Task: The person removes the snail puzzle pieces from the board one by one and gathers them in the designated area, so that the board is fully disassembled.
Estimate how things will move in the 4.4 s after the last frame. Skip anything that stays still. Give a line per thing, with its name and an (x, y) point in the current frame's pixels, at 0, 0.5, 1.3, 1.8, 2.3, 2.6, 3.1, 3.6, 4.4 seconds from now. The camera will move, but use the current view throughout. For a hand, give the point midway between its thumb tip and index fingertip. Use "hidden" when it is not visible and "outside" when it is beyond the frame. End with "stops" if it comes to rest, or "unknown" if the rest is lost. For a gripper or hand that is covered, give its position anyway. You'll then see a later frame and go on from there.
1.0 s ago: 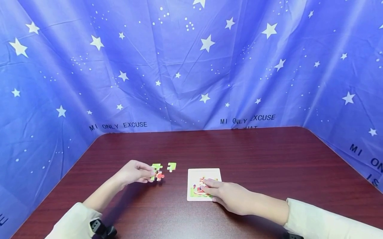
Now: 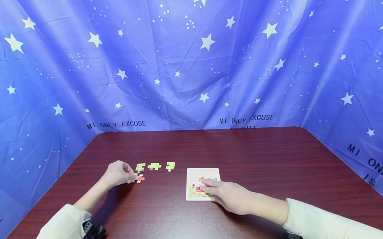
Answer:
left hand: (135, 180) (134, 181) (154, 168) (195, 180) (202, 184) (203, 184) (204, 185) (207, 183) (210, 180)
right hand: (208, 194) (208, 195) (208, 195) (208, 194) (208, 195) (214, 198) (216, 200) stops

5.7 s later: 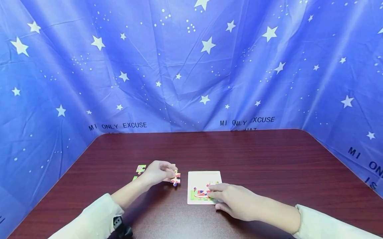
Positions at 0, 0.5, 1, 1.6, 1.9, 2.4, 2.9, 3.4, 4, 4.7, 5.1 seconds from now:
orange and pink puzzle piece with purple tab: (176, 179) (158, 182) (153, 180) stops
left hand: (178, 174) (161, 179) (156, 178) (154, 178) (155, 177) (162, 170) (194, 176) (215, 184) stops

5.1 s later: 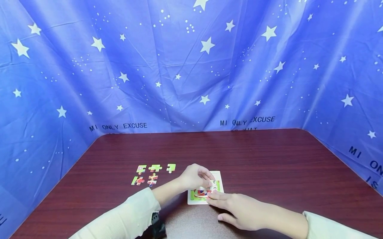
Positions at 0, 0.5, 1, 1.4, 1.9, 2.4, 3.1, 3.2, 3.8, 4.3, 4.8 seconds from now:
white and green H-shaped puzzle piece: (214, 185) (217, 183) (206, 181) (190, 180) (172, 178) (171, 179) (169, 179) stops
left hand: (216, 185) (218, 182) (207, 180) (189, 178) (173, 177) (173, 181) (173, 176) (176, 176) (198, 194) stops

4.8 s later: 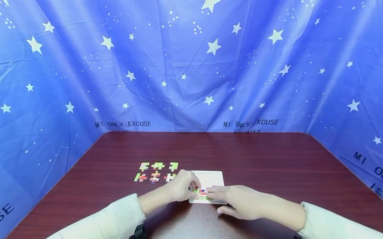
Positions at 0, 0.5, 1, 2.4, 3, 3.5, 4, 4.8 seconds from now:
green corner puzzle piece with dark spot: (196, 193) (195, 191) (197, 189) (176, 185) (139, 183) (136, 185) stops
left hand: (202, 195) (201, 195) (201, 192) (178, 184) (141, 183) (138, 185) (135, 184) (158, 175)

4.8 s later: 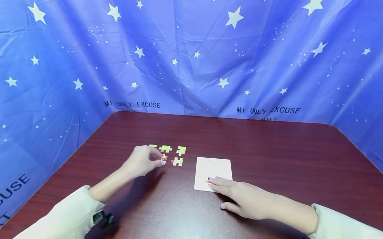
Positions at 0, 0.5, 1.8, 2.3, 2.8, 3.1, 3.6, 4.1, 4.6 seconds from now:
red, purple and green striped puzzle piece: (209, 181) (209, 181) (215, 182) (214, 181) (200, 174) (188, 172) (168, 172) (160, 172) (160, 171)
left hand: (166, 162) (213, 185) (214, 181) (214, 178) (200, 172) (188, 169) (168, 169) (158, 172) (159, 173)
right hand: (217, 196) (217, 197) (229, 199) stops

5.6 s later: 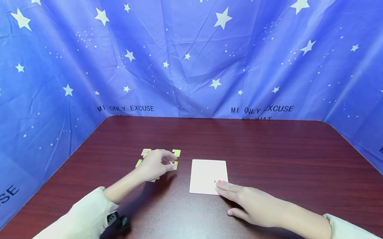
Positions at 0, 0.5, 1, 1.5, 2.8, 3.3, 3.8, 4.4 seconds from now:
green corner puzzle piece with pink tab: (219, 183) (219, 183) (219, 183) (220, 186) (196, 171) (175, 180) (171, 180) (169, 180)
left hand: (178, 165) (214, 183) (217, 188) (217, 188) (197, 170) (175, 178) (171, 179) (169, 179)
right hand: (224, 201) (224, 202) (224, 203) (232, 205) (213, 187) stops

